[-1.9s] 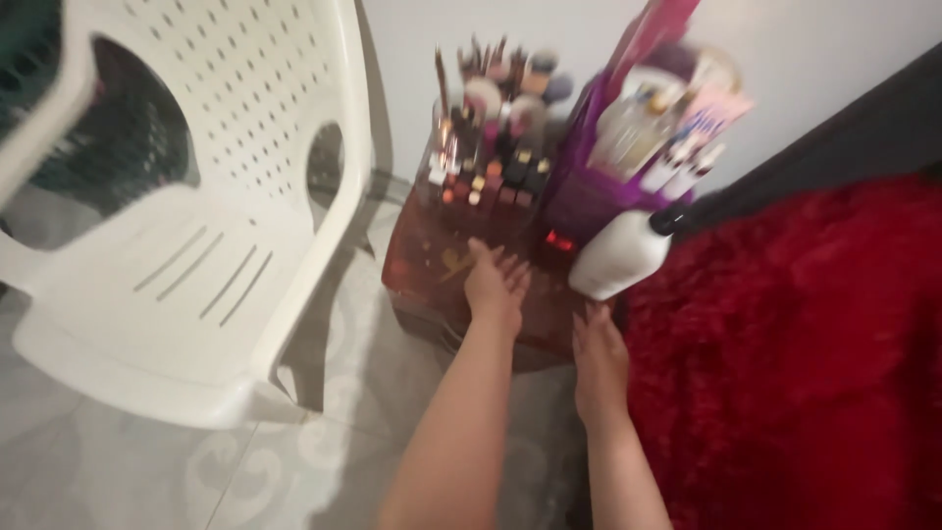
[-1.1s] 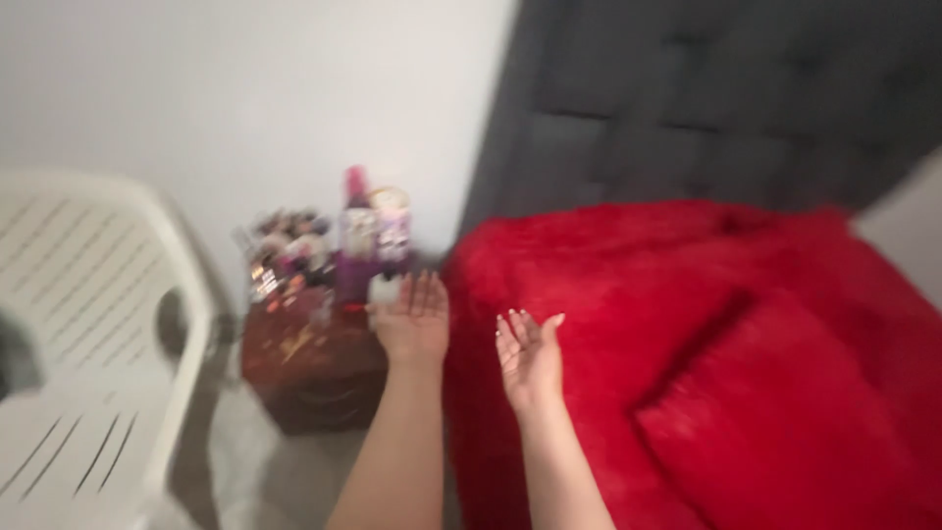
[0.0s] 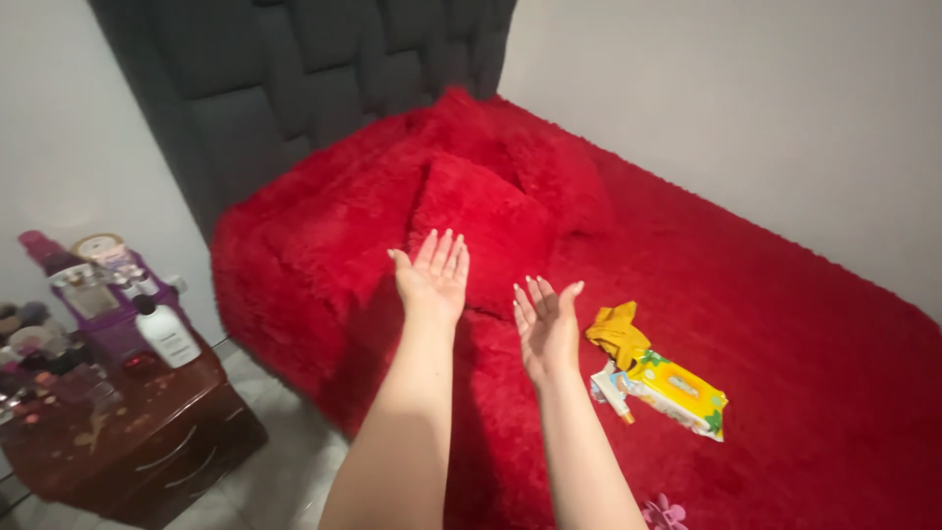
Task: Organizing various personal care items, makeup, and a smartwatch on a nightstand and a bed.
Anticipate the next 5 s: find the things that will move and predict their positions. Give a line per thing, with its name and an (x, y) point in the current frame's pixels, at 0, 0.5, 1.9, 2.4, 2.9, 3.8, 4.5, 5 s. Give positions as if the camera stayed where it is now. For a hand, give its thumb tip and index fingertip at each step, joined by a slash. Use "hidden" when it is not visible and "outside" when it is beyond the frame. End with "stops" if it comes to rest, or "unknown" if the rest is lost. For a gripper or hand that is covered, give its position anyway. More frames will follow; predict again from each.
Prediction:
yellow Whoop wipes pack: (679, 393) (679, 393) (679, 393) (679, 393) (679, 393) (722, 423) (687, 416) (679, 413)
yellow cloth: (618, 334) (618, 334) (608, 343) (606, 368) (642, 347) (692, 392) (709, 435) (738, 437)
left hand: (386, 249)/(435, 229) (518, 281)/(560, 274) (628, 337)/(617, 334) (610, 371)/(585, 355) (634, 335)/(631, 328) (701, 404)/(705, 368) (692, 438)/(723, 439) (730, 446)/(761, 446)
right hand: (582, 284)/(538, 278) (690, 347)/(644, 335) (763, 424)/(732, 426) (768, 428)/(742, 435) (762, 432)/(740, 439) (775, 454)/(757, 462) (775, 487)/(756, 490) (773, 486)/(749, 485)

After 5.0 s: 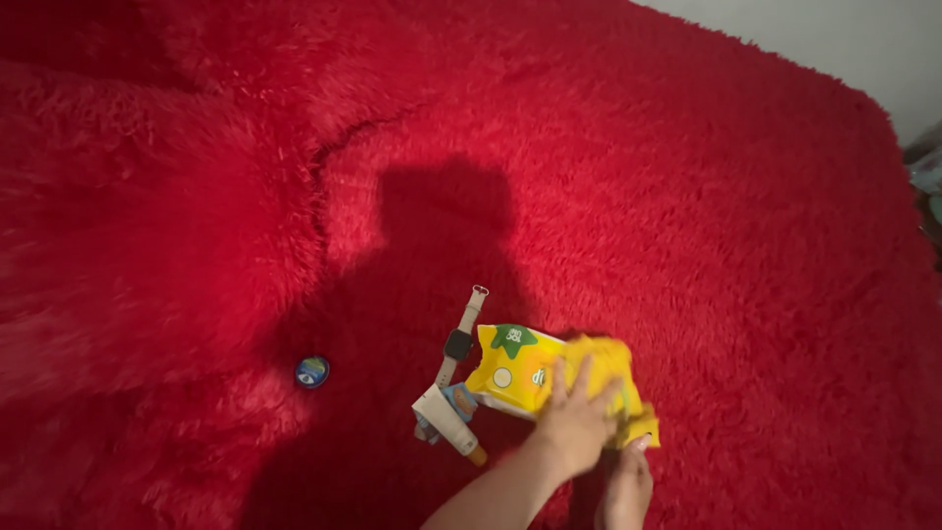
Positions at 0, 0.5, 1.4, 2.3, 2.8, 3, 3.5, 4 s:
yellow Whoop wipes pack: (527, 374) (548, 381) (551, 387) (486, 450) (403, 471) (413, 450) (421, 462) (448, 440)
yellow cloth: (603, 386) (469, 369) (357, 310) stops
left hand: (591, 425)/(631, 401) (453, 420)/(483, 393) (528, 354)/(500, 345) (424, 422)/(423, 431) (354, 481)/(360, 475) (444, 493)/(456, 493) (402, 374)/(379, 357) (415, 392)/(379, 409)
right hand: (647, 440)/(620, 422) (626, 440)/(597, 423) (599, 419)/(584, 414) (559, 433)/(551, 422) (508, 465)/(531, 440) (516, 468)/(529, 444) (521, 474)/(526, 460) (513, 460)/(499, 450)

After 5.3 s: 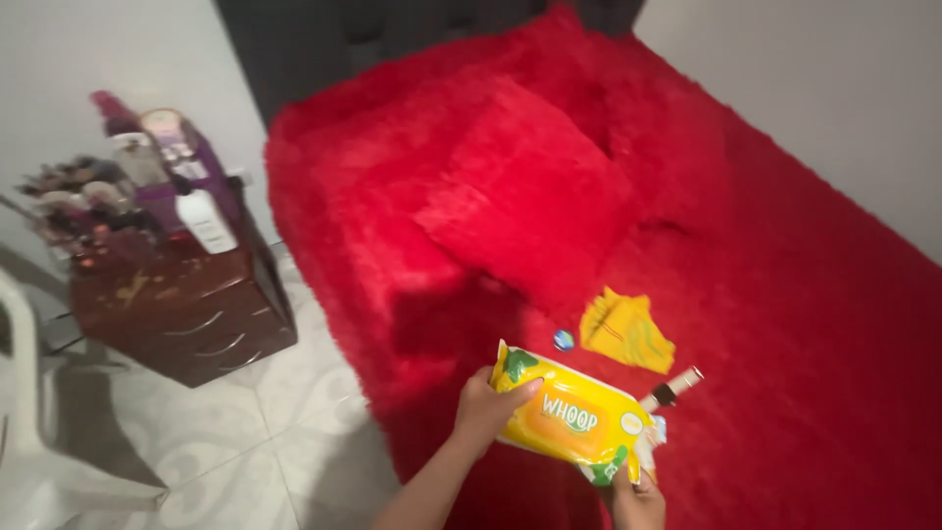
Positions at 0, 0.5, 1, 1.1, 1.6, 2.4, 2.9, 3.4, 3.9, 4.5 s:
yellow Whoop wipes pack: (571, 417) (204, 416) (98, 373) (44, 376) outside outside outside outside outside outside
left hand: (535, 382)/(520, 375) (409, 366)/(398, 364) (205, 356)/(214, 351) (182, 357)/(189, 354) (106, 338)/(119, 344) (118, 309)/(124, 323) (92, 303)/(101, 315) (35, 306)/(52, 320) (39, 302)/(34, 321) (33, 303)/outside

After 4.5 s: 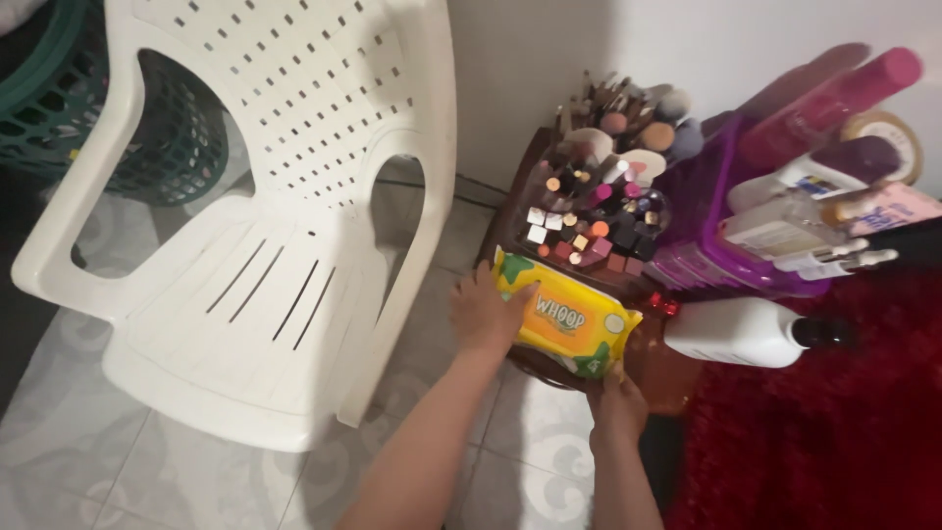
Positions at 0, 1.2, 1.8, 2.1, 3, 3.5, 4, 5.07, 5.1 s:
left hand: (536, 290)/(485, 263) outside outside outside outside outside outside outside outside
right hand: (618, 363)/(605, 359) outside outside outside outside outside outside outside outside

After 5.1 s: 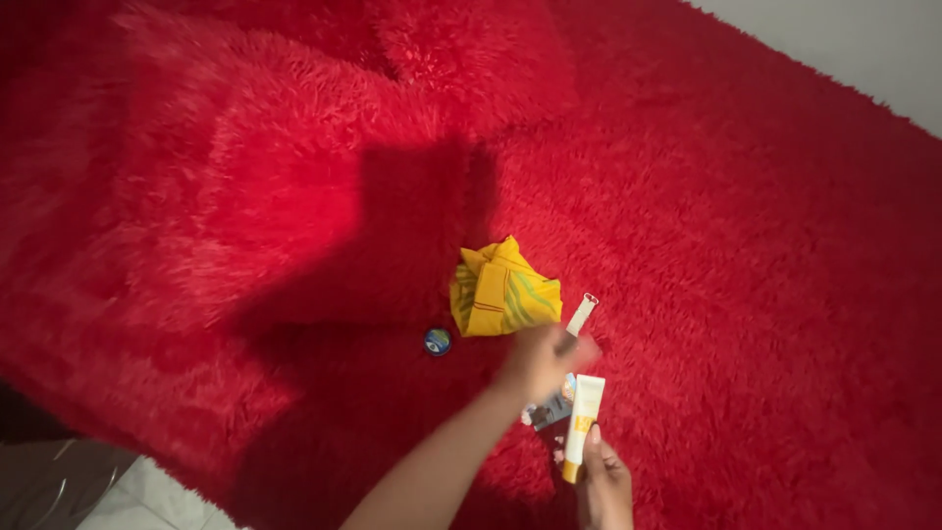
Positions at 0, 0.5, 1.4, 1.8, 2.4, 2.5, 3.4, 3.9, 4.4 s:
yellow cloth: (502, 290) (571, 319) (526, 287) (526, 287) (526, 287) (526, 287) (526, 284) (642, 411) (503, 281)
white tube with yellow cap: (583, 425) (591, 425) (599, 431) (606, 434) (637, 431) (638, 432) (651, 466) (657, 460) (636, 447)
small round blue tin: (437, 342) (437, 342) hidden hidden (618, 434) (618, 435) (622, 436) (616, 427) (608, 418)
left hand: (583, 350)/(564, 327) (553, 347)/(559, 310) (451, 346)/(443, 323) (499, 346)/(500, 326) (624, 472)/(628, 415) (622, 470)/(630, 417) (554, 318)/(560, 275) (622, 434)/(639, 417) (611, 411)/(603, 400)
right hand: (598, 432)/(572, 435) (600, 437)/(581, 432) (607, 448)/(588, 440) (612, 451)/(593, 444) (638, 450)/(613, 426) (637, 451)/(614, 426) (625, 452)/(624, 448) (621, 447)/(629, 427) (604, 438)/(603, 430)

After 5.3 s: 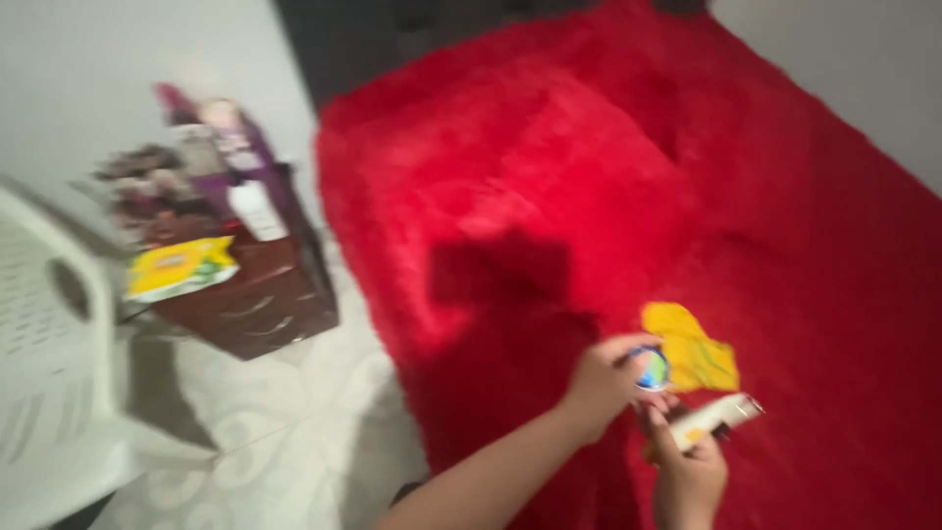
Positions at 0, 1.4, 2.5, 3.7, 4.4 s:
white tube with yellow cap: (701, 427) (284, 278) (152, 232) (194, 230) (203, 222)
left hand: (642, 354)/(651, 339) (255, 297)/(254, 275) (154, 234)/(147, 244) (195, 241)/(189, 234) (209, 239)/(194, 230)
right hand: (658, 413)/(663, 398) (289, 308)/(294, 287) (182, 284)/(209, 248) (209, 267)/(236, 245) (212, 274)/(238, 252)

